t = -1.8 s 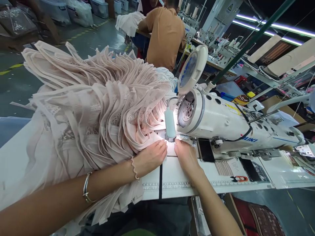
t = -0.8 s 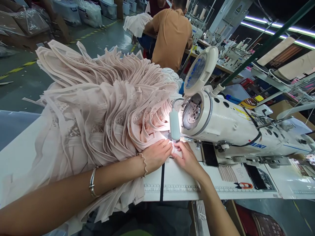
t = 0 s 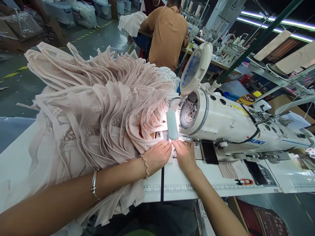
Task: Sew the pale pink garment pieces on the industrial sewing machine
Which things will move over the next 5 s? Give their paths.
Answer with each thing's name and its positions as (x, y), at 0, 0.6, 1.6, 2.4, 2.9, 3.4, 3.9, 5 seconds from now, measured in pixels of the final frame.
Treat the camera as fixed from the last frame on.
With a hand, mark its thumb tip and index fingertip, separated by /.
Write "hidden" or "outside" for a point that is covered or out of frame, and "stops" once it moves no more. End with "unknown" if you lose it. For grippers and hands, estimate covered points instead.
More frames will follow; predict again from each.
pale pink garment piece: (153, 142) (152, 141) (151, 137) (149, 133) (149, 135) (149, 136) (149, 134) (149, 132)
left hand: (169, 150)/(171, 148) (168, 150)/(172, 144) (167, 146)/(169, 144) (162, 144)/(167, 141) (165, 146)/(166, 147) (167, 145)/(165, 147) (164, 145)/(166, 145) (164, 142)/(164, 143)
right hand: (176, 145)/(170, 140) (179, 145)/(170, 139) (178, 145)/(169, 138) (180, 148)/(170, 139) (172, 148)/(171, 151) (177, 147)/(173, 148) (179, 151)/(169, 150) (178, 148)/(169, 144)

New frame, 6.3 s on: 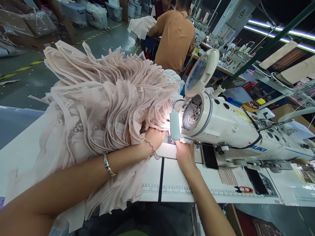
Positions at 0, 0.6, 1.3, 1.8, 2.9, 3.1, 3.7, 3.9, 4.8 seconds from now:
pale pink garment piece: hidden hidden (144, 137) (146, 137) (154, 142) (153, 139) stops
left hand: (163, 134)/(164, 135) (163, 136)/(162, 139) (167, 146)/(163, 153) (169, 150)/(164, 154) (166, 157)/(171, 152) (163, 149)/(168, 146) (165, 153)/(169, 147) (164, 150)/(168, 145) (165, 153)/(170, 148)
right hand: (180, 142)/(173, 143) (182, 147)/(172, 139) (179, 147)/(171, 138) (180, 147)/(171, 138) (189, 145)/(190, 141) (188, 147)/(186, 145) (181, 155)/(182, 153) (182, 156)/(180, 159) (180, 146)/(178, 147)

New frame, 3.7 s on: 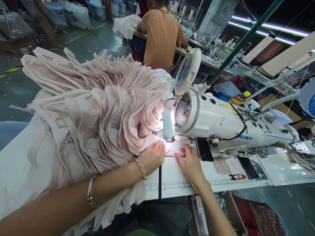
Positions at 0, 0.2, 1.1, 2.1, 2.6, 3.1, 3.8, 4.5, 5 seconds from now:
pale pink garment piece: (150, 140) (150, 139) (151, 139) (152, 139) (149, 144) (150, 142) (150, 139) (148, 137) (146, 134)
left hand: (161, 152)/(166, 146) (160, 149)/(164, 143) (162, 151)/(166, 146) (164, 152)/(169, 146) (165, 149)/(164, 151) (167, 150)/(170, 144) (166, 147)/(169, 143) (163, 143)/(163, 146) (162, 141)/(163, 142)
right hand: (177, 151)/(178, 149) (178, 152)/(176, 156) (176, 144)/(174, 144) (170, 151)/(168, 144) (172, 147)/(166, 141) (176, 145)/(167, 138) stops

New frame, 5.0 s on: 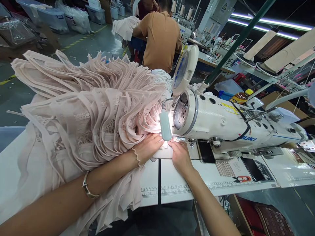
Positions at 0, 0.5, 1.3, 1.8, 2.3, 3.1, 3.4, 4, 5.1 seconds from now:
pale pink garment piece: (145, 136) (145, 136) (145, 138) (145, 136) (144, 137) (144, 135) (145, 135) (146, 134) (151, 124)
right hand: (176, 148)/(165, 142) (177, 147)/(168, 143) (172, 145)/(169, 149) (173, 148)/(168, 147) (176, 151)/(166, 150) (176, 150)/(165, 149) (176, 150)/(166, 145) (176, 148)/(166, 140) (177, 145)/(169, 146)

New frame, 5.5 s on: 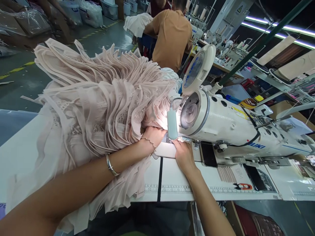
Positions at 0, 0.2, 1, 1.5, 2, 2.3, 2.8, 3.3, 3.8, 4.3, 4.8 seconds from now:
pale pink garment piece: hidden hidden (142, 138) (143, 139) (142, 138) (150, 137) (153, 142) (151, 140) (150, 136) (153, 140) (152, 139)
left hand: (160, 135)/(161, 135) (157, 137)/(159, 136) (164, 145)/(161, 151) (163, 145)/(161, 150) (163, 144)/(161, 150) (163, 150)/(166, 151) (165, 158)/(170, 154) (163, 151)/(168, 147) (161, 146)/(168, 141) (164, 155)/(170, 150) (166, 154)/(171, 149)
right hand: (180, 147)/(170, 138) (180, 146)/(170, 138) (176, 146)/(170, 137) (178, 146)/(169, 138) (181, 140)/(179, 138) (190, 144)/(189, 140) (182, 150)/(177, 149) (180, 149)/(176, 149) (174, 145)/(172, 145) (175, 147)/(172, 149) (173, 154)/(171, 145)

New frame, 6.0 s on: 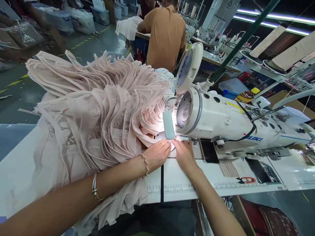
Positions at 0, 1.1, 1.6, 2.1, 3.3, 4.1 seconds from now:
pale pink garment piece: (151, 140) (150, 139) (147, 135) stops
right hand: (179, 146)/(169, 139) (177, 144)/(168, 140) (178, 146)/(168, 143) (177, 146)/(171, 142) (178, 150)/(169, 148) (178, 150)/(168, 147)

